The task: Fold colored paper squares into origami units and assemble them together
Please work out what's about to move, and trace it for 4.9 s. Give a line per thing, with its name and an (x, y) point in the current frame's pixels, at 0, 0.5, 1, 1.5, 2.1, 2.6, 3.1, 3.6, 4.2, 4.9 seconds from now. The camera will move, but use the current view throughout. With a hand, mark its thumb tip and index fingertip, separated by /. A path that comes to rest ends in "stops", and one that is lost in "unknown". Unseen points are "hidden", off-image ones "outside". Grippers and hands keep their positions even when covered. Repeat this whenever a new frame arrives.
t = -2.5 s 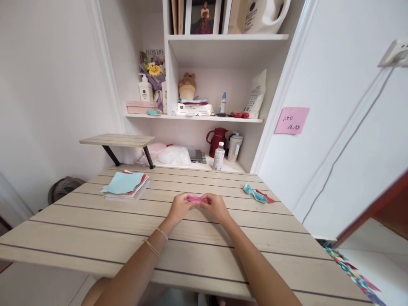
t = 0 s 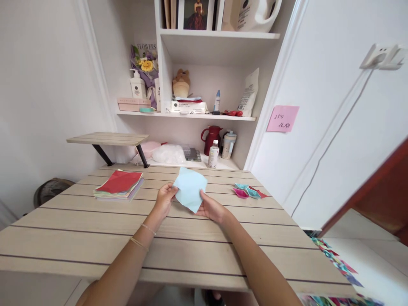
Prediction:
light blue paper square: (190, 189) (195, 193) (187, 198) (185, 195) (194, 189) (195, 191) (189, 202) (190, 197) stops
left hand: (178, 188)/(176, 188) (184, 196)/(185, 192) (176, 188)/(179, 187) (187, 195)/(189, 194) (193, 201)/(192, 199) (187, 192)/(191, 196) (188, 199)/(191, 190) (190, 201)/(194, 191) (192, 201)/(185, 182) (192, 200)/(191, 191)
right hand: (201, 191)/(192, 198) (203, 194)/(200, 194) (206, 200)/(196, 196) (197, 206)/(191, 197) (198, 197)/(198, 192) (200, 195)/(199, 194) (197, 209)/(192, 203) (195, 204)/(197, 202) (200, 194)/(199, 190) (197, 195)/(194, 191)

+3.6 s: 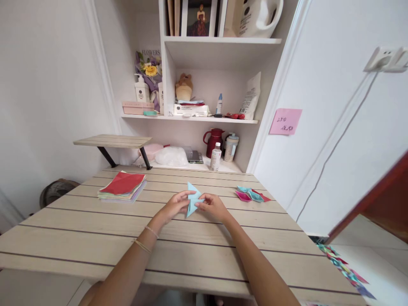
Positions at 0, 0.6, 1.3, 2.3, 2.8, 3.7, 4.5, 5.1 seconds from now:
left hand: (193, 204)/(196, 194) (194, 203)/(187, 184) (194, 203)/(193, 193) (193, 201)/(193, 190) (192, 204)/(197, 196) (194, 199)/(194, 197) (191, 197)/(191, 192) (195, 204)/(194, 197)
right hand: (197, 206)/(199, 204) (202, 197)/(201, 193) (200, 198)/(196, 194) (200, 198)/(198, 190) (200, 204)/(195, 193) (205, 197)/(203, 198) (202, 209)/(199, 194) (202, 200)/(199, 196)

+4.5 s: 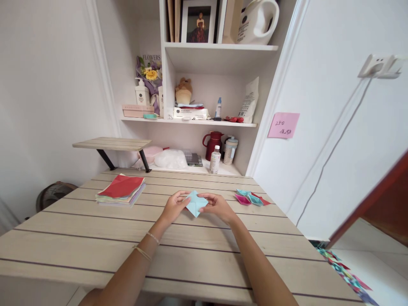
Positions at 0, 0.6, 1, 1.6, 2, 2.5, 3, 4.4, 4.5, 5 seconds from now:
left hand: (191, 201)/(191, 196) (195, 208)/(194, 200) (194, 205)/(193, 204) (195, 207)/(194, 207) (195, 207)/(194, 204) (194, 207)/(194, 206) (195, 208)/(195, 208) (200, 215)/(201, 211) (199, 212)/(201, 211) (195, 204)/(195, 201)
right hand: (202, 213)/(198, 197) (202, 203)/(199, 200) (198, 204)/(198, 202) (201, 202)/(196, 201) (201, 204)/(196, 199) (201, 205)/(197, 200) (200, 205)/(196, 204) (202, 206)/(198, 199) (201, 206)/(197, 200) (203, 200)/(201, 190)

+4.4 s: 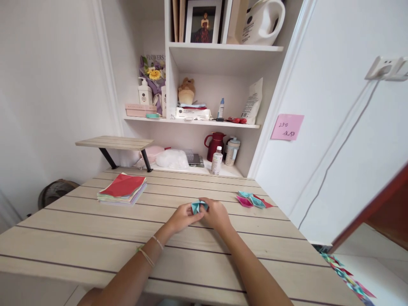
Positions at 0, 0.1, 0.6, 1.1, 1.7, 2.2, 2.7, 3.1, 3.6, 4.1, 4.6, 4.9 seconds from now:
light blue paper square: (198, 207) (199, 206) (197, 201) (198, 203) (196, 199) (198, 200) (198, 201) (197, 199) (195, 202) (194, 202) (199, 198) (200, 199)
left hand: (202, 216)/(202, 212) (201, 213)/(202, 212) (197, 205)/(197, 202) (195, 202)/(192, 198) (191, 200)/(192, 197) (194, 203)/(193, 199) (195, 204)/(193, 199) (194, 205)/(194, 200) (192, 200)/(192, 194) (192, 200)/(189, 198) (193, 202)/(191, 200) (196, 204)/(196, 202)
right hand: (204, 207)/(199, 200) (203, 207)/(199, 201) (205, 201)/(203, 190) (201, 200)/(197, 196) (200, 204)/(200, 188) (204, 198)/(196, 201) (204, 198)/(196, 198) (203, 199)/(202, 192) (202, 201)/(199, 197) (199, 203)/(201, 194) (205, 198)/(202, 193) (206, 196)/(201, 197)

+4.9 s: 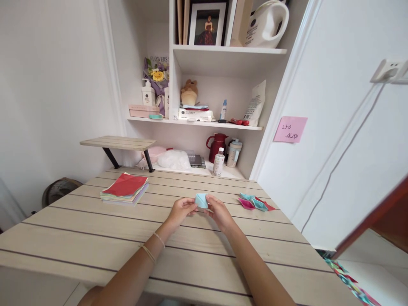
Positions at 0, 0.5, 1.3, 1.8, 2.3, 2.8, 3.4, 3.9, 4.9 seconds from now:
light blue paper square: (201, 201) (199, 196) (199, 198) (199, 200) (197, 201) (199, 205) (198, 211) stops
right hand: (207, 198)/(203, 199) (205, 199)/(200, 204) (207, 198)/(203, 199) (203, 200)/(204, 197) (202, 206)/(201, 195) (204, 205)/(199, 203) (200, 207)/(199, 206) (199, 210)/(198, 212) (201, 208)/(200, 207)

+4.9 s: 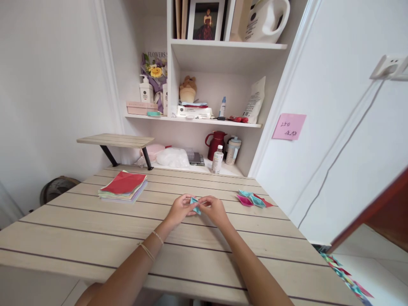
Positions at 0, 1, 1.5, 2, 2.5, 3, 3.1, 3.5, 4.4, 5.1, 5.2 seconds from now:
light blue paper square: (195, 206) (196, 209) (193, 203) (194, 204) (200, 198) (194, 200) (191, 197) (197, 199) (207, 192) (246, 193) (246, 192)
left hand: (197, 204)/(195, 199) (200, 210)/(200, 204) (195, 201)/(194, 199) (194, 200)/(193, 198) (198, 204)/(196, 193) (195, 202)/(195, 198) (193, 200)/(193, 198) (193, 197)/(193, 195) (175, 188)/(175, 183) (137, 188)/(138, 191) (137, 186)/(137, 188)
right hand: (199, 205)/(198, 204) (201, 212)/(200, 203) (199, 207)/(197, 204) (196, 208)/(193, 205) (203, 199)/(201, 199) (201, 202)/(200, 197) (198, 204)/(200, 195) (201, 203)/(201, 200) (219, 196)/(215, 193) (257, 195)/(257, 191) (253, 192)/(252, 188)

